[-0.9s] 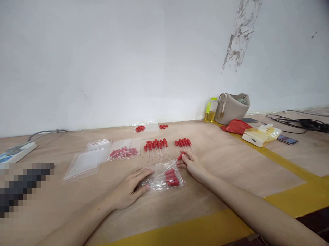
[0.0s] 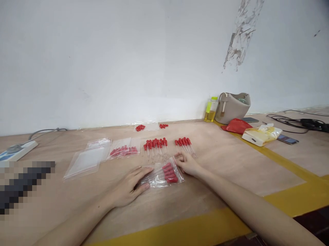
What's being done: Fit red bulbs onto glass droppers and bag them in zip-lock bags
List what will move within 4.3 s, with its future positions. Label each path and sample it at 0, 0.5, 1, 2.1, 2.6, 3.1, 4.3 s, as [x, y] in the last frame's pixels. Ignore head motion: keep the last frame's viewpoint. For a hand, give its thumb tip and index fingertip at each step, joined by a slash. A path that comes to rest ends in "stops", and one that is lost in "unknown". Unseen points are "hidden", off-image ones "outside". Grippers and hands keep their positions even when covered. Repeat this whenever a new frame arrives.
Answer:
clear zip-lock bag: [162, 174] [163, 173] [156, 165] [128, 147] stops
clear zip-lock bag: [84, 163] [84, 163] [84, 163] [86, 160] [117, 167] [160, 178] [165, 181]
glass dropper with red bulb: [163, 168] [162, 166] [159, 159] hidden hidden hidden hidden
glass dropper with red bulb: hidden hidden hidden hidden hidden [190, 146] [183, 144]
left hand: [148, 185]/[154, 169] [146, 182]/[151, 166] [156, 163]/[155, 158] [101, 153]/[97, 150] unknown
right hand: [173, 161]/[175, 157] [172, 164]/[169, 164] [169, 166]/[163, 159] [190, 148]/[193, 151] [191, 148]/[194, 152] [192, 146]/[194, 146] [181, 143]/[182, 142]

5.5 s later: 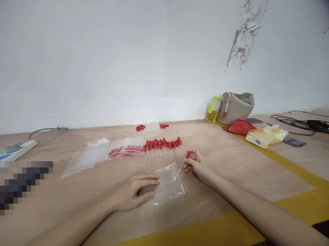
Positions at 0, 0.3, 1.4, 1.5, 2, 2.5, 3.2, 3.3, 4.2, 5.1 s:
glass dropper with red bulb: [185, 161] [183, 171] [173, 181] [173, 182] [175, 179] [171, 184] stops
glass dropper with red bulb: hidden hidden hidden hidden hidden [181, 146] [181, 145] [179, 144] [184, 171] [170, 180]
left hand: [153, 195]/[161, 183] [153, 195]/[162, 180] [160, 193]/[167, 179] [160, 194]/[167, 179] [154, 197]/[161, 181] [154, 197]/[161, 182] [154, 192]/[162, 185] [154, 192]/[162, 184] [154, 192]/[160, 176] [155, 192]/[161, 177]
right hand: [184, 159]/[188, 153] [185, 173]/[188, 167] [181, 182]/[176, 181] [180, 181]/[177, 181] [181, 179]/[182, 179] [181, 181]/[181, 176] [178, 144]/[181, 141] [178, 143]/[180, 140] [189, 171]/[189, 168] [180, 173]/[180, 173]

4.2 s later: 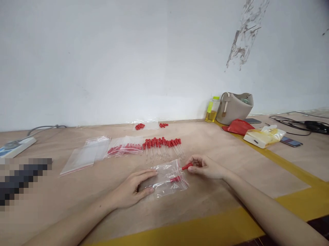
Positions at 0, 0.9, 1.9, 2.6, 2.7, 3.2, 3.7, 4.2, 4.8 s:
glass dropper with red bulb: [182, 169] [168, 176] [165, 170] stops
glass dropper with red bulb: hidden [182, 146] [184, 143] [189, 157] [189, 157] [187, 161] [173, 172] [169, 174] [166, 172]
left hand: [153, 189]/[158, 173] [153, 189]/[160, 175] [153, 189]/[163, 183] [153, 190]/[164, 183] [153, 189]/[164, 182] [152, 189]/[162, 177] [153, 189]/[162, 174] [152, 188]/[162, 179] [151, 189]/[162, 178]
right hand: [187, 169]/[188, 166] [179, 171]/[179, 171] [181, 140]/[181, 137] [188, 154]/[191, 148] [188, 155]/[192, 150] [186, 161]/[191, 157] [181, 171]/[177, 165] [177, 176]/[177, 173] [178, 142]/[181, 139]

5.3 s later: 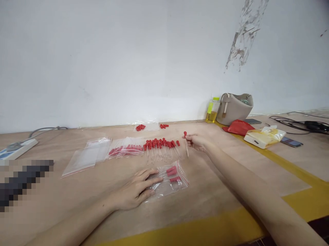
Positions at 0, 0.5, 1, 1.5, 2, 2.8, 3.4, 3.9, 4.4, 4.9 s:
glass dropper with red bulb: [186, 141] [191, 156] [178, 172] [169, 176] stops
glass dropper with red bulb: [179, 147] [179, 147] [179, 147] [179, 147] [203, 152] [201, 160] [190, 157] [193, 160] [194, 160] [191, 173]
left hand: [153, 191]/[163, 179] [153, 191]/[163, 179] [153, 191]/[163, 178] [153, 191]/[164, 178] [153, 189]/[159, 185] [153, 190]/[163, 176] [153, 190]/[163, 175] [154, 190]/[161, 182] [154, 188]/[163, 180] unknown
right hand: [185, 138]/[184, 140] [191, 153]/[194, 148] [182, 174]/[181, 170] [185, 164]/[185, 163] [201, 152]/[201, 150] [199, 160]/[191, 149] [186, 156]/[189, 146] [190, 160]/[189, 153] [191, 160]/[192, 156] [192, 177]/[187, 176]

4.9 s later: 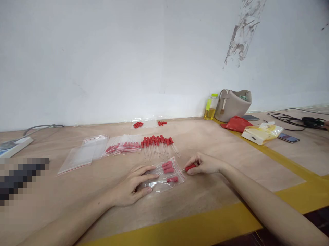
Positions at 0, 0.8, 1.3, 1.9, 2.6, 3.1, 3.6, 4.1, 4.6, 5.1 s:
clear zip-lock bag: [163, 175] [163, 176] [162, 177] [168, 181] [192, 137] [188, 141] stops
clear zip-lock bag: [76, 158] [76, 158] [76, 158] [76, 158] [74, 158] [76, 159] [105, 139] [157, 182] [152, 193] [156, 188]
glass dropper with red bulb: [167, 180] [167, 180] [167, 180] [168, 188] hidden hidden hidden hidden hidden hidden
glass dropper with red bulb: [163, 169] [163, 169] [163, 169] [166, 175] hidden hidden hidden hidden hidden hidden
glass dropper with red bulb: [164, 172] [164, 172] [164, 172] [166, 179] hidden hidden hidden hidden hidden hidden
glass dropper with red bulb: [185, 169] [173, 172] [167, 178] [166, 183] hidden hidden hidden hidden hidden hidden
glass dropper with red bulb: hidden hidden hidden hidden hidden hidden [173, 145] [173, 145] [183, 147] [182, 156]
right hand: [189, 173]/[184, 172] [180, 171]/[181, 170] [174, 178]/[181, 175] [174, 171]/[178, 174] [199, 138]/[199, 136] [196, 144]/[205, 141] [184, 146]/[183, 147] [173, 146]/[172, 141] [181, 145]/[182, 134] [180, 153]/[183, 147]

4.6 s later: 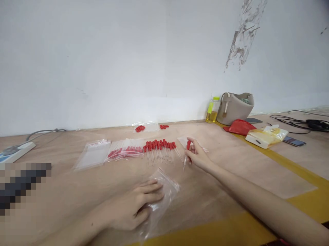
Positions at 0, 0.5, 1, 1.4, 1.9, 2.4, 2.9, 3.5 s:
clear zip-lock bag: [158, 202] [162, 196] [162, 196] [162, 196] [164, 194] [166, 192] [165, 192] [168, 184]
glass dropper with red bulb: [187, 152] [186, 161] [186, 163] [184, 164] [184, 164] [186, 165] [178, 183] [178, 178]
left hand: [154, 206]/[166, 191] [161, 203]/[168, 181] stops
right hand: [185, 149]/[186, 138] [184, 158]/[187, 152] [183, 160]/[185, 153] [182, 161]/[185, 154] [182, 161]/[185, 156] [185, 161]/[188, 158] [186, 185]/[186, 178] [183, 183]/[185, 175]

